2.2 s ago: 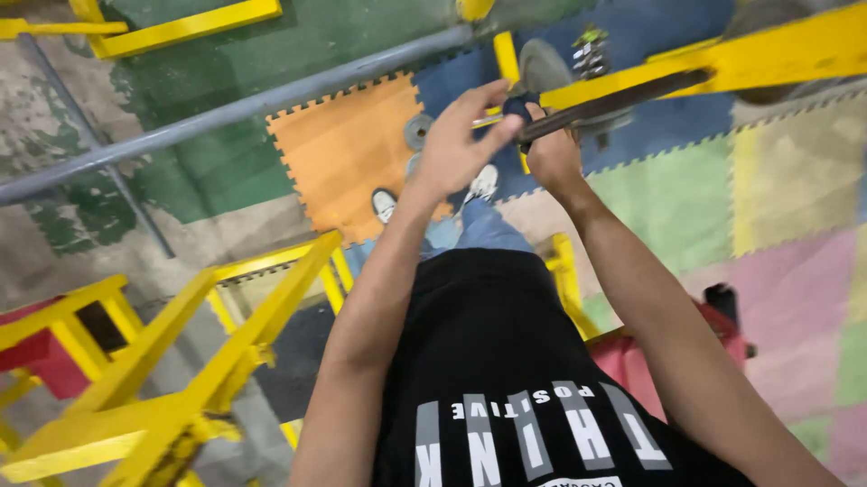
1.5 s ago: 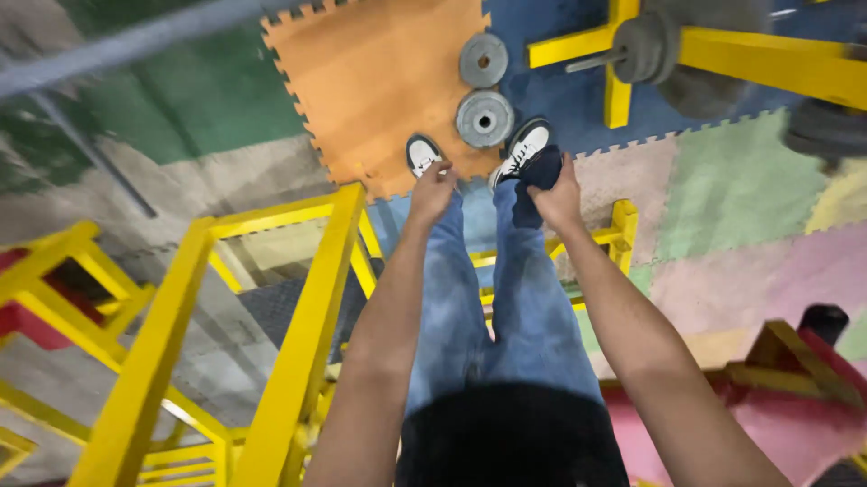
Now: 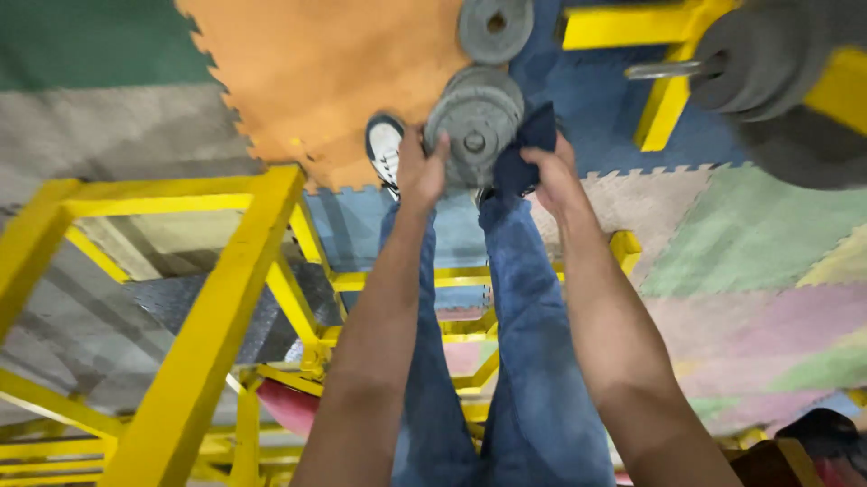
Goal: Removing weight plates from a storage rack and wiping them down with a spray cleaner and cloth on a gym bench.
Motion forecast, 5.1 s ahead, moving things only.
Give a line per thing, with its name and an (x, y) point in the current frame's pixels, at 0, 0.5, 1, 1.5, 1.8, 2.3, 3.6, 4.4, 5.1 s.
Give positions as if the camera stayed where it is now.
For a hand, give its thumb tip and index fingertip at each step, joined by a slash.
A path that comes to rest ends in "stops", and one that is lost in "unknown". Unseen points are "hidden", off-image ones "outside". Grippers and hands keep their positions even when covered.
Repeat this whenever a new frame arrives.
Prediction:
dark navy cloth: (523, 152) (676, 405) outside outside outside outside outside outside outside
grey metal weight plate: (474, 138) (549, 332) outside outside outside outside outside outside outside
left hand: (449, 135)/(429, 124) (492, 322)/(454, 290) outside outside outside outside outside outside outside
right hand: (522, 154)/(523, 123) (680, 414)/(683, 344) outside outside outside outside outside outside outside

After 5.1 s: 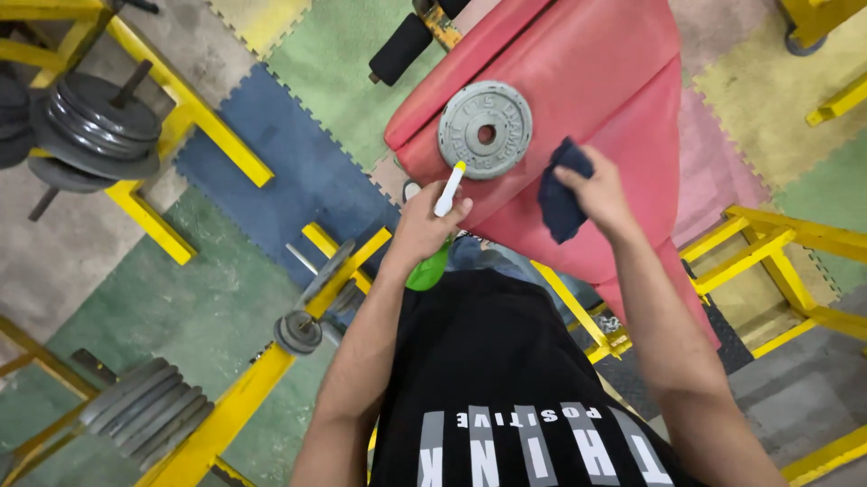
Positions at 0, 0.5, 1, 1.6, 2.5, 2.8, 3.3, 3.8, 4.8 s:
dark navy cloth: (562, 191) (543, 236) (616, 147) (546, 135) (474, 96) (456, 145) (474, 141) (495, 121) (488, 107)
green spray bottle: (433, 243) (501, 203) (585, 121) (579, 126) stops
left hand: (470, 203)/(455, 189) (530, 172)/(511, 134) (550, 178)/(532, 147) (475, 118)/(474, 96) (443, 99)/(448, 85) (443, 95)/(447, 82) (448, 99)/(444, 80) (447, 103)/(447, 85) (413, 89)/(413, 66)
right hand: (556, 175)/(558, 166) (524, 233)/(525, 205) (613, 137)/(622, 126) (551, 117)/(569, 107) (453, 102)/(490, 75) (427, 150)/(455, 117) (439, 145)/(455, 108) (469, 122)/(493, 85) (473, 97)/(506, 71)

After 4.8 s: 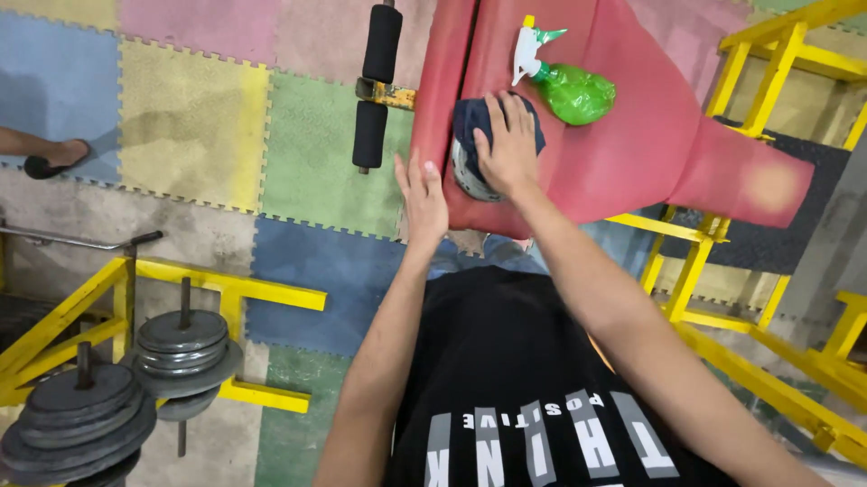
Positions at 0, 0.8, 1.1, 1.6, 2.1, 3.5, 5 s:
dark navy cloth: (496, 133) (522, 187) (519, 130) (512, 155) (497, 167) (538, 154) (499, 186)
left hand: (430, 164)/(413, 145) (454, 154)/(439, 132) (476, 176)/(453, 141) (492, 182)/(470, 140) (477, 180)/(456, 144) (479, 158)/(490, 163) (465, 177)/(454, 157)
right hand: (477, 134)/(491, 95) (521, 207)/(515, 180) (507, 141)/(505, 107) (499, 185)/(491, 152) (503, 143)/(508, 128) (547, 154)/(550, 139) (492, 221)/(481, 179)

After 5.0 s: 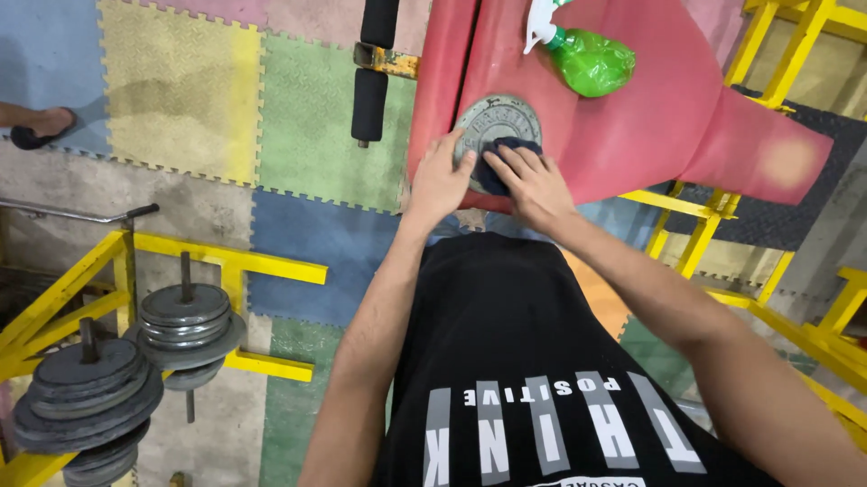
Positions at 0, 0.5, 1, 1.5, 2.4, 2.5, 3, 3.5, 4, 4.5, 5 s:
dark navy cloth: (507, 162) (510, 158) (498, 102) (495, 112) (539, 139) (536, 136) (534, 147) (545, 173) (569, 162) (539, 277) (594, 373)
grey metal weight plate: (497, 139) (502, 143) (498, 145) (501, 144) (500, 145) (500, 144) (500, 147) (508, 146) (494, 166) (472, 293) (554, 399)
left hand: (470, 152)/(459, 130) (476, 146)/(465, 119) (449, 139)/(425, 115) (456, 126)/(431, 102) (471, 125)/(453, 103) (471, 127)/(453, 105) (483, 137)/(450, 109) (499, 131)/(474, 131) (472, 175)/(462, 175) (457, 339)/(457, 333) (551, 447)/(546, 435)
right hand: (498, 200)/(487, 154) (521, 174)/(501, 161) (473, 129)/(472, 94) (472, 138)/(467, 101) (537, 147)/(545, 116) (538, 139)/(545, 112) (539, 146)/(551, 132) (538, 150)/(547, 145) (548, 153)/(534, 144) (493, 272)/(476, 281) (558, 402)/(559, 385)

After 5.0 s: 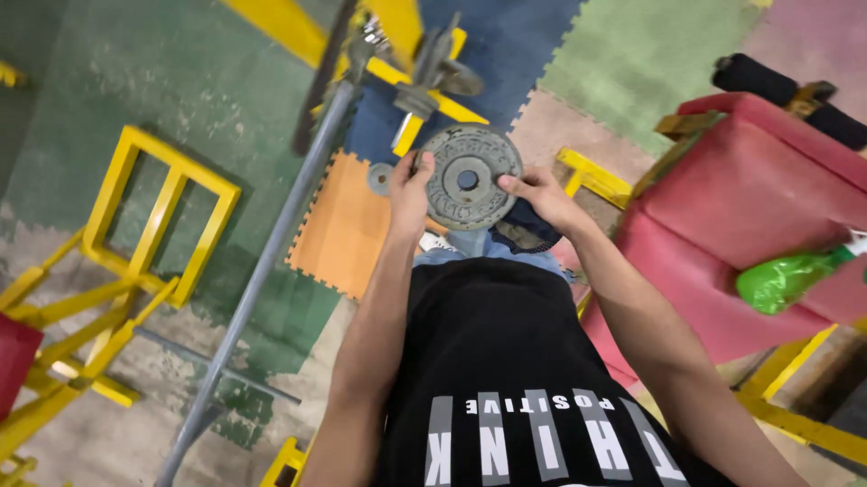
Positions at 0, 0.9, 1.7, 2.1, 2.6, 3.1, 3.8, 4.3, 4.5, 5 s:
dark navy cloth: (526, 227) (370, 192) (334, 140) (357, 115) (399, 48) (424, 61) (369, 173) (392, 185) (406, 175) (419, 185)
grey metal weight plate: (467, 179) (317, 171) (311, 142) (323, 93) outside outside outside hidden hidden hidden
left hand: (431, 155)/(437, 155) (248, 162)/(267, 154) (245, 108)/(257, 117) (272, 51)/(267, 58) outside outside (298, 201)/(319, 198) (381, 224)/(387, 226) (404, 219)/(405, 221) (415, 206)/(405, 215)
right hand: (502, 179)/(497, 187) (325, 181)/(349, 168) (317, 164)/(315, 143) (326, 127)/(341, 102) (372, 32)/(400, 20) (403, 51)/(431, 2) (362, 159)/(354, 149) (385, 193)/(384, 172) (399, 178)/(399, 166) (413, 186)/(407, 176)

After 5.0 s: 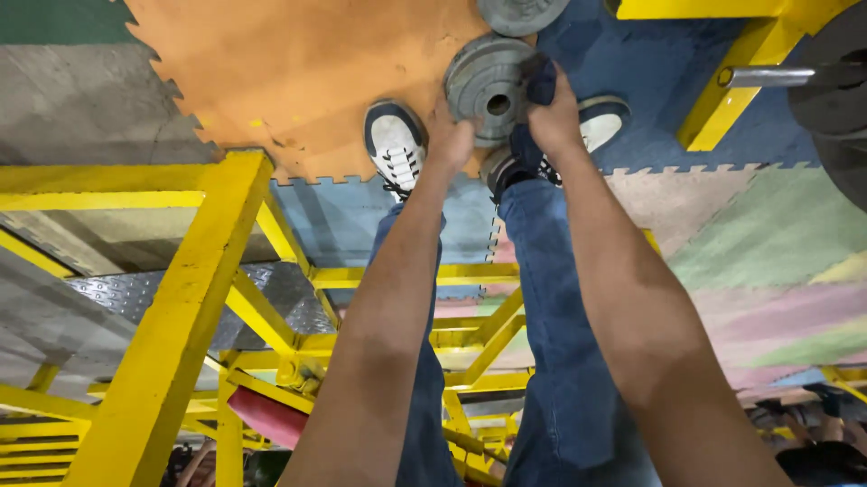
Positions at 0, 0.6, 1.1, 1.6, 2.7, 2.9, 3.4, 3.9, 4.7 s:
dark navy cloth: (534, 111) (539, 159) outside outside outside outside outside outside outside
grey metal weight plate: (497, 99) (481, 147) outside hidden outside outside outside outside outside
left hand: (478, 117)/(438, 86) (455, 153)/(412, 119) outside unknown
right hand: (527, 97)/(541, 58) (537, 154)/(549, 104) outside outside outside outside outside outside outside

